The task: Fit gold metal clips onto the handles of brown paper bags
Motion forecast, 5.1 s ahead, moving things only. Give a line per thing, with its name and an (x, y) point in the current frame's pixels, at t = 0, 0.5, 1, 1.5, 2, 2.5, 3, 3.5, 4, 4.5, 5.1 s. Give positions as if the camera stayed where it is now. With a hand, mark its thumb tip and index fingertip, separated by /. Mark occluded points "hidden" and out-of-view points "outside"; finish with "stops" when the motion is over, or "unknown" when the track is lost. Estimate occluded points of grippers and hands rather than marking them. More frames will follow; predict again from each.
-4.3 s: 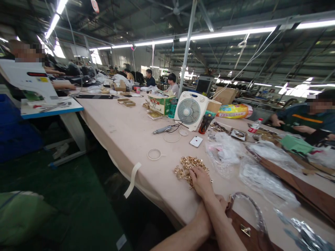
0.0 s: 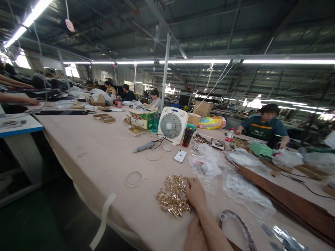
gold metal clip: hidden hidden hidden hidden (197, 185) (192, 208) (223, 204) outside outside outside outside
right hand: (189, 184)/(186, 182) (190, 185)/(189, 180) (189, 182)/(187, 181) (190, 180)/(189, 179) (197, 187)/(196, 184) (191, 211)/(189, 212) (224, 207)/(223, 204) outside outside outside outside

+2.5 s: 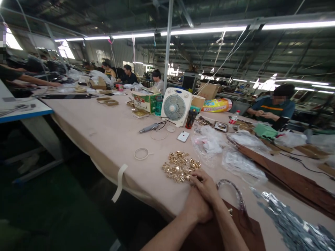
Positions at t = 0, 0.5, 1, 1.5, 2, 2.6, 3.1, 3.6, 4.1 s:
brown bag with handle: (222, 231) (220, 237) (224, 234) (223, 235) (223, 240) (228, 239) (237, 245) (238, 246) (241, 247)
gold metal clip: (193, 175) (219, 172) (254, 207) (249, 206) (248, 209) (258, 212) (224, 206) (224, 205) (223, 203)
left hand: (216, 205)/(218, 192) (218, 207)/(215, 197) (215, 196)/(214, 197) (214, 194)/(213, 193) (215, 198)/(214, 202) (216, 189)/(216, 188) (214, 190)/(215, 190) (214, 191)/(214, 190) (215, 193)/(216, 190)
right hand: (192, 177)/(190, 178) (220, 174)/(220, 172) (260, 211)/(261, 209) (253, 208)/(251, 210) (250, 208)/(251, 212) (263, 213)/(262, 214) (228, 210)/(227, 209) (224, 207)/(222, 207) (221, 206)/(221, 205)

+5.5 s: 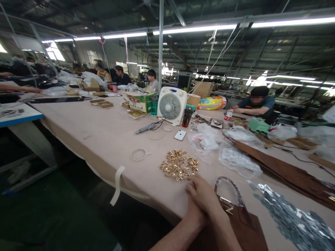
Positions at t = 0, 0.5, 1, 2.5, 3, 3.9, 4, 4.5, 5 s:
brown bag with handle: (230, 229) (233, 236) (256, 246) (228, 249) (227, 244) (228, 243) (228, 244) (227, 241) (226, 240)
gold metal clip: hidden hidden hidden (261, 228) (250, 222) (259, 222) (259, 222) (256, 222) (253, 220)
right hand: (189, 182)/(185, 178) (186, 183)/(189, 181) (213, 190)/(208, 183) (269, 235)/(262, 230) (258, 231)/(252, 223) (262, 225)/(257, 220) (262, 225)/(257, 220) (258, 227)/(255, 221) (256, 226)/(252, 220)

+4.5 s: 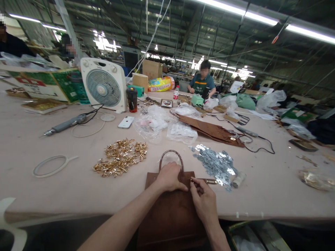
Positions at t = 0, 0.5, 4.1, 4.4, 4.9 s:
brown bag with handle: (171, 209) (170, 209) (180, 211) (174, 203) (167, 204)
left hand: (189, 191)/(179, 175) (188, 191)/(180, 175) (173, 152)/(185, 159) (160, 173)/(166, 167) (162, 177)/(164, 161)
right hand: (192, 183)/(191, 179) (190, 183)/(189, 179) (212, 184)/(216, 166) (198, 174)/(200, 163) (192, 170)/(193, 167)

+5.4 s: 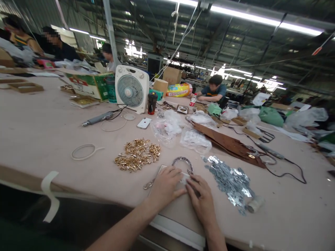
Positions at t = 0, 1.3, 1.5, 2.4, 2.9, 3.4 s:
brown bag with handle: (175, 208) (176, 204) (176, 203) (177, 205) (180, 202) (181, 201)
left hand: (185, 191)/(185, 177) (200, 193)/(200, 183) (201, 193)/(200, 184) (201, 191)/(202, 184) (199, 189)/(200, 182) (199, 190)/(201, 181)
right hand: (189, 186)/(187, 181) (204, 186)/(199, 184) (205, 189)/(200, 183) (204, 185)/(204, 174) (205, 180)/(199, 176) (209, 183)/(203, 178)

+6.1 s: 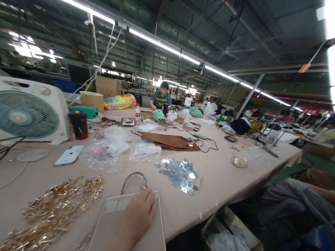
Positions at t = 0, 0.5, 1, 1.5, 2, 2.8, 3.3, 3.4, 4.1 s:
brown bag with handle: (132, 229) (132, 226) (130, 226) (128, 232) (128, 233) (131, 241) stops
small silver metal plate: hidden hidden hidden hidden hidden (163, 183) (154, 198) (152, 200) hidden
left hand: (153, 201)/(156, 200) (155, 202)/(156, 201) (153, 201)/(154, 201) (151, 204)/(153, 203) (154, 205)/(153, 202) (157, 208)/(153, 199) (156, 207)/(154, 196) (156, 208)/(154, 196) (154, 205)/(154, 195)

